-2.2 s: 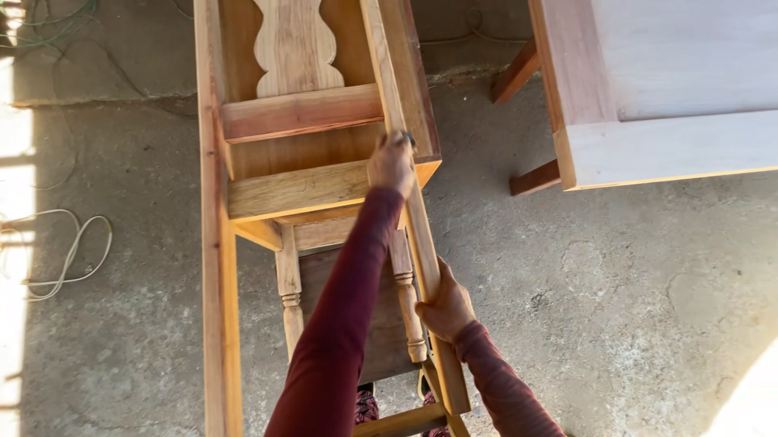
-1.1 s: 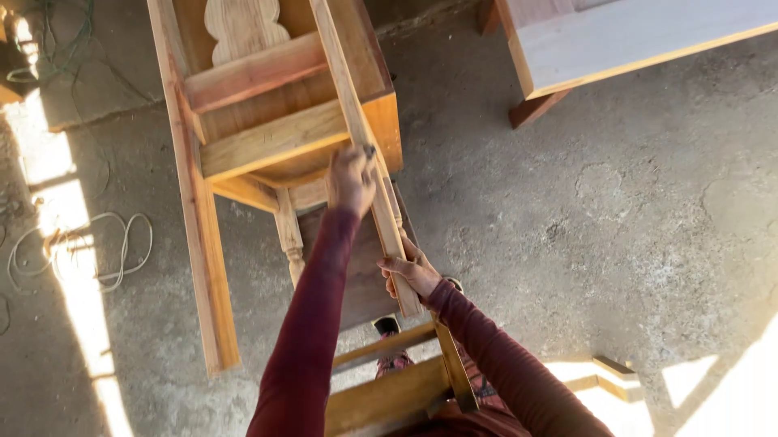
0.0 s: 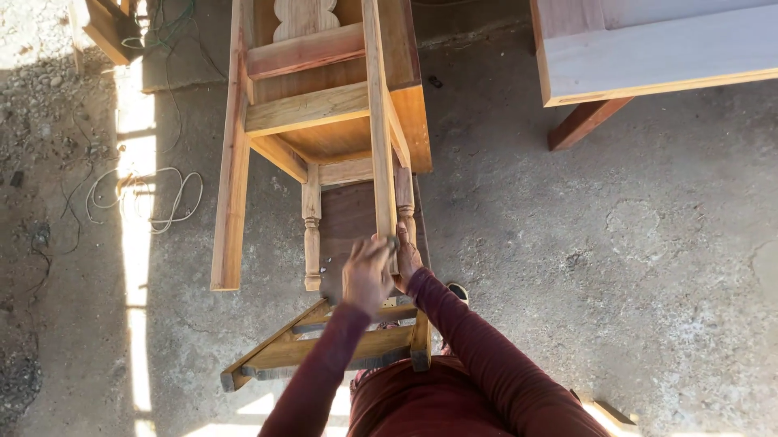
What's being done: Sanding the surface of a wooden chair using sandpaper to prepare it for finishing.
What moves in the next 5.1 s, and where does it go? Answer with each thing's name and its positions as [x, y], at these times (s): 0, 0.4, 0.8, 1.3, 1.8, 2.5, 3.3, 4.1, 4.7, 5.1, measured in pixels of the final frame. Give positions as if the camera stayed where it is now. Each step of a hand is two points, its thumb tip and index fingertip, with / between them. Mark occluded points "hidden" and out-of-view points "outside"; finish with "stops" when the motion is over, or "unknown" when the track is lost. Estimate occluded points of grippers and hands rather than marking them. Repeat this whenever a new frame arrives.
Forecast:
unfinished light wooden chair: [310, 109] [306, 117] [283, 128] [210, 128] [245, 126] [262, 130] [281, 130] [260, 121] [245, 116] [261, 126]
small dark sandpaper piece: [390, 244] [387, 208] [327, 305] [321, 253] [338, 176] hidden hidden hidden hidden [402, 220]
left hand: [383, 249]/[388, 235] [384, 229]/[387, 213] [329, 312]/[335, 309] [257, 258]/[269, 247] [207, 196]/[179, 182] [216, 148]/[189, 137] [223, 147]/[197, 134] [225, 151]/[199, 138] [222, 253]/[213, 232] [229, 266]/[221, 236]
right hand: [404, 219]/[376, 233] [403, 222]/[380, 247] [398, 254]/[394, 254] [311, 253]/[317, 227] [319, 184]/[342, 152] [332, 141]/[359, 116] [338, 69]/[365, 49] [349, 234]/[379, 203] [344, 220]/[357, 220] [373, 235]/[385, 238]

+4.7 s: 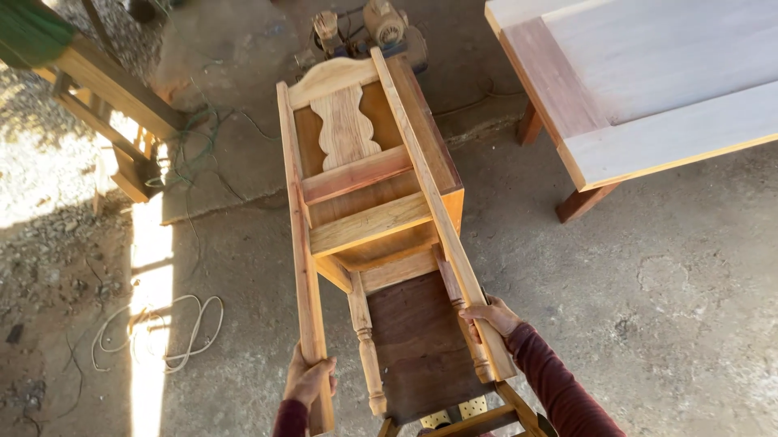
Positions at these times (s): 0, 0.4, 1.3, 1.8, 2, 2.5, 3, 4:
unfinished light wooden chair: [371, 223] [387, 231] [369, 224] [364, 222] [353, 226] [280, 253] [280, 253] [310, 223]
small dark sandpaper piece: hidden [508, 305] hidden hidden [444, 337] outside [217, 435] [258, 311]
left hand: [334, 357]/[315, 335] [344, 370]/[325, 338] [305, 327]/[294, 341] [293, 315]/[300, 320] [308, 334]/[320, 347] outside/[237, 416] [214, 424]/[224, 411] [254, 315]/[254, 319]
right hand: [462, 310]/[467, 309] [484, 322]/[489, 324] [472, 306]/[466, 311] [459, 327]/[486, 300] [433, 335]/[450, 316] outside/[229, 434] [234, 435]/[241, 415] [290, 394]/[284, 397]

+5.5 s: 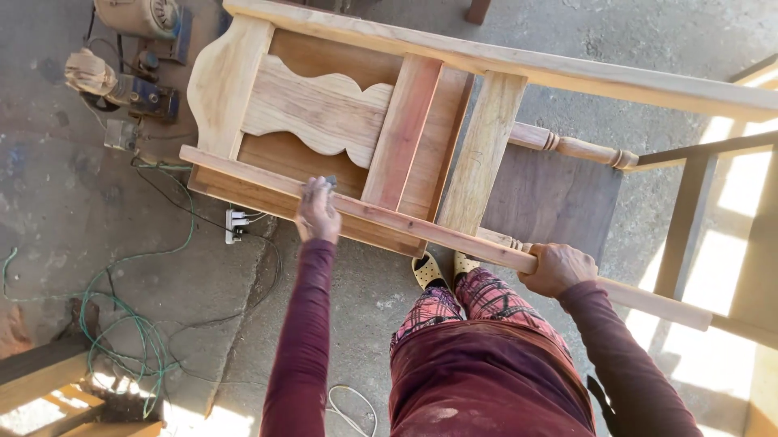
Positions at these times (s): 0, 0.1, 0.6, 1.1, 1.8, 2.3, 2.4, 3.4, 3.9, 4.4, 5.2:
unfinished light wooden chair: [468, 155] [467, 159] [471, 154] [465, 145] [453, 137] stops
small dark sandpaper piece: [328, 183] [387, 209] [353, 172] [406, 146] [409, 124] [402, 137] [423, 96] [382, 146] [386, 131] [403, 86] [395, 140]
left hand: [335, 189]/[339, 192] [384, 213]/[387, 210] [356, 180]/[357, 168] [399, 155]/[407, 145] [399, 133]/[410, 120] [402, 142]/[412, 126] [413, 114]/[424, 97] [379, 151]/[389, 138] [382, 137]/[392, 122] [399, 101]/[406, 87] [393, 143]/[403, 131]
right hand: [523, 273]/[529, 262] [526, 272]/[530, 262] [493, 213]/[521, 180] [453, 154]/[513, 117] [452, 145]/[518, 124] stops

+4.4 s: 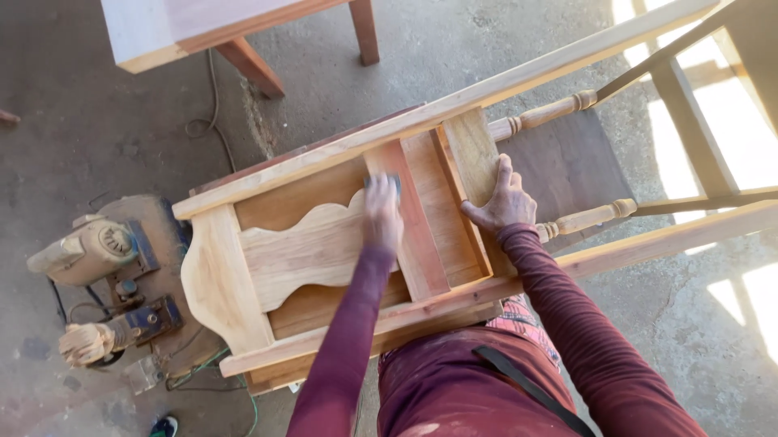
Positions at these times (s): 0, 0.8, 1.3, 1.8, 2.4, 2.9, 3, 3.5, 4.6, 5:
small dark sandpaper piece: [389, 185] [411, 233] [324, 200] [294, 216] [255, 227] [274, 237] [260, 242] [361, 248] [374, 252] [322, 256]
left hand: [393, 199]/[393, 184] [412, 237]/[415, 222] [327, 221]/[328, 198] [295, 228]/[293, 211] [265, 239]/[258, 223] [285, 254]/[278, 235] [269, 251]/[264, 241] [369, 260]/[371, 245] [365, 272]/[364, 255] [333, 262]/[335, 256]

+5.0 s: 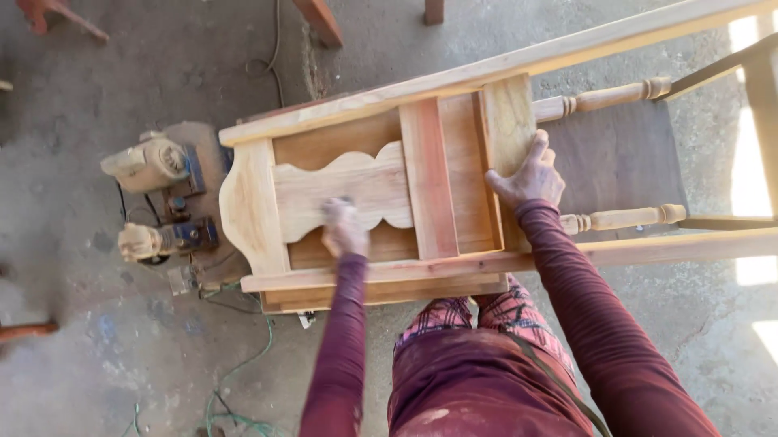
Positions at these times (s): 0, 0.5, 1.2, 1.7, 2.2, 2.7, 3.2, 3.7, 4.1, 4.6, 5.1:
unfinished light wooden chair: [498, 169] [498, 168] [474, 161] [463, 152] [463, 154] [467, 151] [465, 148] stops
small dark sandpaper piece: [342, 204] [294, 191] [289, 192] [356, 150] [371, 148] [374, 148] [349, 157] [323, 166] [336, 159] [370, 165] [380, 183]
left hand: [351, 211]/[353, 206] [310, 198]/[310, 196] [278, 200]/[294, 194] [344, 166]/[355, 158] [357, 158]/[368, 152] [359, 158]/[370, 155] [340, 165]/[350, 162] [319, 171]/[330, 167] [325, 168]/[338, 165] [355, 178]/[366, 174] [364, 195]/[377, 191]
right hand: [491, 175]/[544, 133] [492, 172]/[549, 132] [415, 179]/[445, 171] [404, 175]/[430, 174] [407, 173]/[427, 178] stops

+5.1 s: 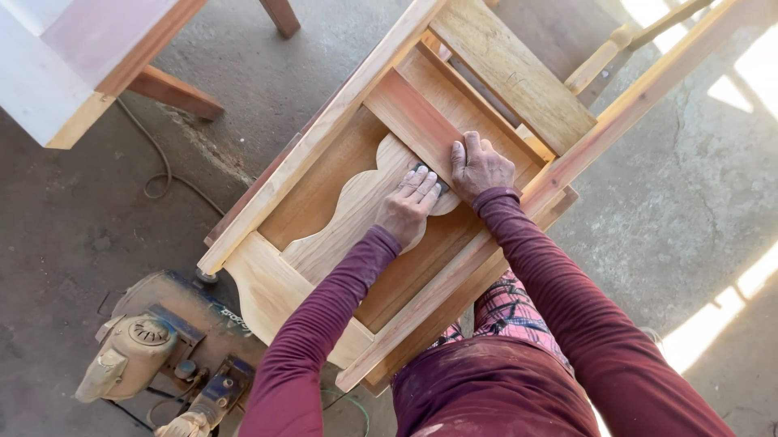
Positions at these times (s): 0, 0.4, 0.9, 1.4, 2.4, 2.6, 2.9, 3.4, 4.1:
small dark sandpaper piece: [429, 180] [399, 231] [399, 238] [397, 241] [412, 231] [393, 250] [436, 193] [426, 175] [418, 164]
left hand: [422, 202]/[433, 188] [393, 247]/[408, 234] [392, 255]/[407, 240] [393, 256]/[407, 243] [402, 248]/[419, 233] [387, 261]/[403, 249] [424, 214]/[439, 200] [422, 196]/[431, 184] [413, 193]/[423, 177]

